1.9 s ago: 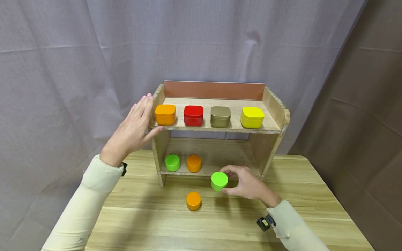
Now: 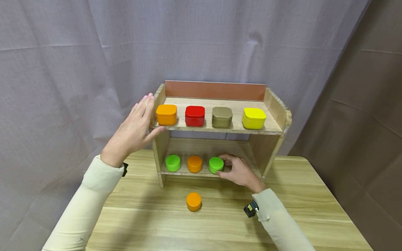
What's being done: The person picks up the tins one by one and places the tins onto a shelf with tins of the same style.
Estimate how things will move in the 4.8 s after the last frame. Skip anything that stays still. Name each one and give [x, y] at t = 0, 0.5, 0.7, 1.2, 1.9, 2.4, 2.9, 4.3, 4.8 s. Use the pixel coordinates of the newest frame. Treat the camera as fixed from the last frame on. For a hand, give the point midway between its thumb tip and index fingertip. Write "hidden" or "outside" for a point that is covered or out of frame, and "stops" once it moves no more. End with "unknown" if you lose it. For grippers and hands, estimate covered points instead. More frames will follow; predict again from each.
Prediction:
round orange tin: [194, 202] [194, 202] [194, 202] [194, 202] [194, 202] [194, 202] [193, 202] [230, 205] [243, 192]
right hand: [223, 166] [227, 167] [229, 169] [230, 182] [210, 198] [202, 200] [200, 202] [235, 204] [248, 192]

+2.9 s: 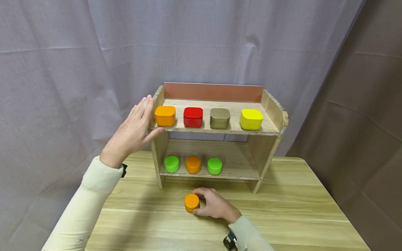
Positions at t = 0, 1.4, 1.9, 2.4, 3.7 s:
round orange tin: [192, 203] [228, 205] [241, 192] [243, 176] hidden
right hand: [198, 202] [233, 205] [246, 192] [248, 176] unknown

